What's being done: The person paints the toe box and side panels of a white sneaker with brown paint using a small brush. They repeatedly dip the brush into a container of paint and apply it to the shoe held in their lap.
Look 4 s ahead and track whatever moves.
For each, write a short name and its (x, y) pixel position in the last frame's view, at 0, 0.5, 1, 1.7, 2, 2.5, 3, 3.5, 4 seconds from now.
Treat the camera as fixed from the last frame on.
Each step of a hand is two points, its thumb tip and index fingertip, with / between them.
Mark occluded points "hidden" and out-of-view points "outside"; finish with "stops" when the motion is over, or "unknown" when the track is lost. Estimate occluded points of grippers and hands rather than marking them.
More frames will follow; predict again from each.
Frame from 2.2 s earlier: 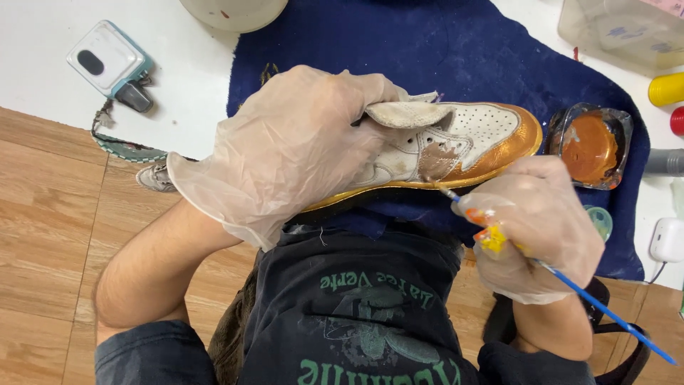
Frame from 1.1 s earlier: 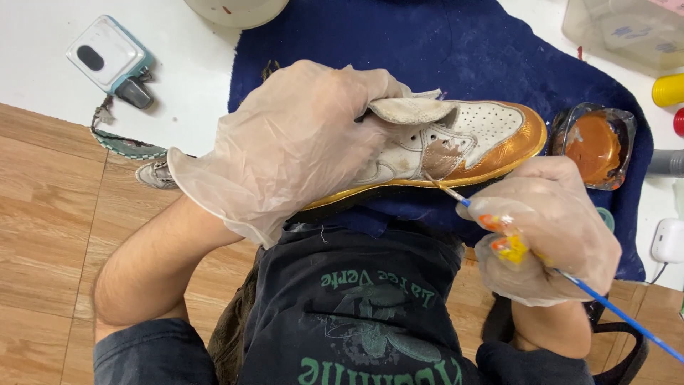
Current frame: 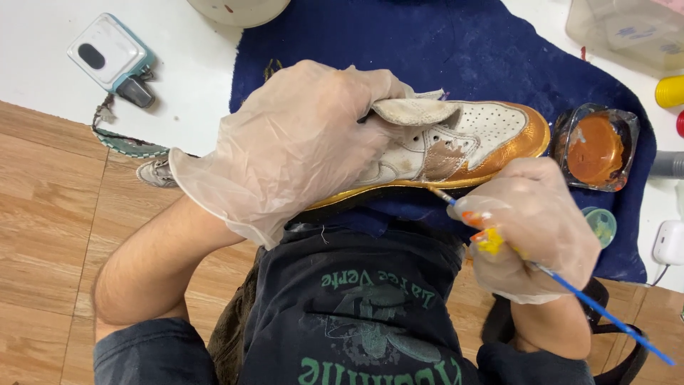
thin blue paintbrush: (549, 272) (551, 271) (563, 257) (561, 241) (558, 242) (559, 242) (560, 244) (559, 249) (561, 253)
left hand: (393, 123)/(410, 106) (389, 118)/(413, 107) (400, 127)/(409, 103) (391, 128)/(407, 106) (386, 130)/(410, 108) (373, 125)/(408, 109) (371, 130)/(407, 107) stops
right hand: (498, 223)/(465, 218) (497, 224)/(471, 222) (522, 218)/(483, 206) (519, 205)/(487, 193) (513, 203)/(497, 191) (518, 205)/(502, 198) (514, 205)/(490, 192) (508, 203)/(489, 201) (508, 203)/(484, 203)

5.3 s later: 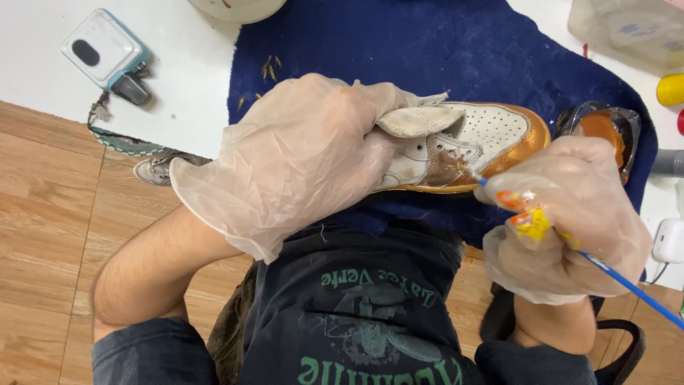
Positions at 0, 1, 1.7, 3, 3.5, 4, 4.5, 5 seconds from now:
thin blue paintbrush: (579, 252) (580, 257) (575, 260) (568, 266) (572, 271) (594, 232) (616, 231) outside
left hand: (372, 135)/(402, 120) (375, 133)/(406, 114) (371, 131)/(403, 109) (375, 132)/(409, 109) (382, 136)/(416, 107) (391, 136)/(414, 110) (395, 136)/(417, 110) (413, 154)/(424, 103)
right hand: (533, 201)/(495, 193) (541, 206)/(500, 205) (542, 209)/(496, 211) (534, 215)/(492, 214) (531, 225)/(499, 218) (564, 211)/(559, 199) (593, 212)/(583, 213) (663, 151)/(675, 164)

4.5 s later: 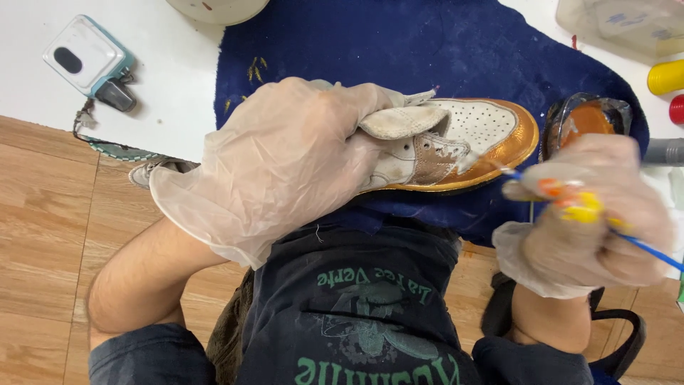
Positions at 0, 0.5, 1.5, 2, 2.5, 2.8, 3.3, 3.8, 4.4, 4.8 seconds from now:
thin blue paintbrush: (604, 226) (681, 174) (672, 160) (675, 157) (669, 156) (676, 159) (661, 218) (594, 240) (594, 248) (582, 257)
left hand: (382, 135)/(404, 108) (401, 153)/(412, 101) (373, 133)/(402, 104) (364, 130)/(404, 104) (365, 132)/(405, 103) (367, 132)/(405, 102) (426, 167)/(418, 101) (411, 156)/(411, 104) (401, 152)/(407, 102) (387, 146)/(406, 102)
right hand: (581, 207)/(572, 208) (653, 142)/(665, 155) (629, 129)/(633, 140) (635, 127)/(632, 138) (631, 127)/(630, 140) (646, 127)/(642, 142) (674, 206)/(647, 214) (560, 217)/(567, 236) (559, 220)/(553, 236) (550, 220)/(528, 216)

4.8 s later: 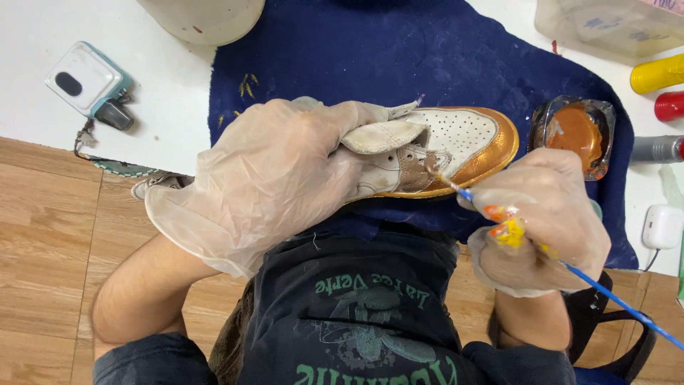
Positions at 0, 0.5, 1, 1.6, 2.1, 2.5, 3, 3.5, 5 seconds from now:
thin blue paintbrush: (556, 258) (554, 261) (549, 256) (557, 252) (553, 257) (552, 257) (562, 258) (548, 262) (516, 259)
left hand: (371, 155)/(389, 112) (386, 160)/(387, 111) (400, 166)/(393, 114) (363, 161)/(394, 110) (399, 168)/(390, 110) (379, 151)/(390, 110) (395, 162)/(388, 112) (389, 157)/(351, 147) (349, 145)/(338, 156)
right hand: (523, 223)/(507, 219) (515, 225)/(502, 218) (509, 219)/(493, 222) (514, 213)/(487, 210) (490, 218)/(485, 208) (501, 218)/(487, 205) (489, 216)/(496, 210) (479, 215)/(479, 209) (480, 226)/(476, 216)

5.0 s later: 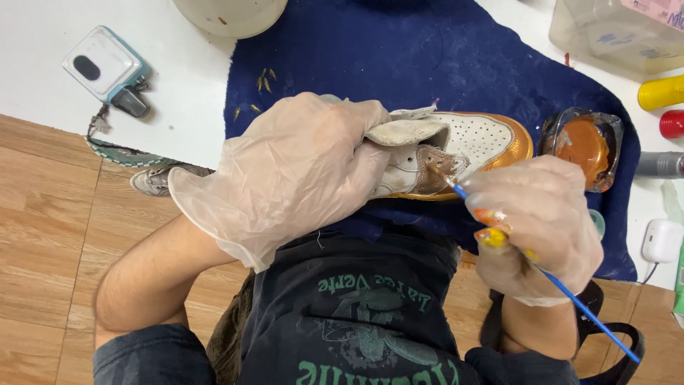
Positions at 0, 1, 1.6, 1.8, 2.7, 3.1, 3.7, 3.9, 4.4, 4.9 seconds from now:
thin blue paintbrush: (533, 263) (543, 277) (623, 255) (669, 199) (645, 173) (681, 194) (526, 275) (521, 275) (511, 275) (516, 277)
left hand: (369, 144)/(358, 155) (366, 147)/(353, 154) (384, 143)/(361, 154) (391, 146)/(385, 137) (385, 136)/(391, 128) (379, 138)/(373, 149) (378, 117)/(352, 146) (383, 110)/(359, 142) (375, 109)/(372, 135) (373, 107)/(363, 140)
right hand: (499, 229)/(494, 220) (503, 235)/(490, 226) (604, 245)/(571, 224) (652, 171)/(650, 180) (614, 144)/(611, 155) (678, 184)/(655, 186) (476, 229)/(470, 232) (509, 261)/(472, 234) (469, 230)/(474, 238) (478, 242)/(476, 235)

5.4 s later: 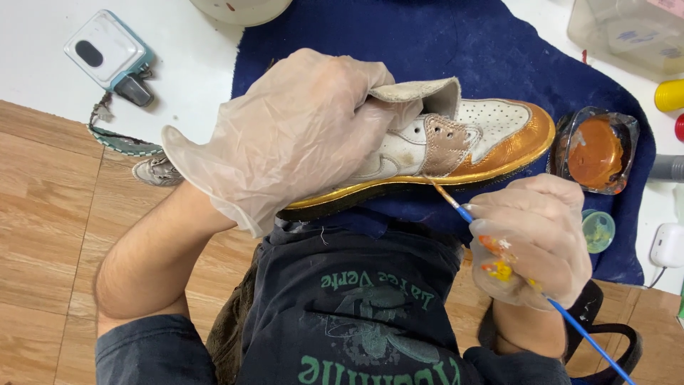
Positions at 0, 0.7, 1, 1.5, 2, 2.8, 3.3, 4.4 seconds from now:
left hand: (390, 98)/(379, 129) (380, 101)/(377, 129) (392, 102)/(386, 126) (385, 103)/(378, 131) (381, 100)/(379, 127) (373, 107)/(362, 135) (382, 104)/(366, 135) (394, 103)/(377, 128)
right hand: (489, 241)/(495, 243) (490, 243)/(495, 239) (485, 253)/(484, 240) (478, 256)/(478, 236) (487, 243)/(493, 234) (489, 234)/(485, 234) (503, 238)/(500, 239) (512, 236)/(504, 237)

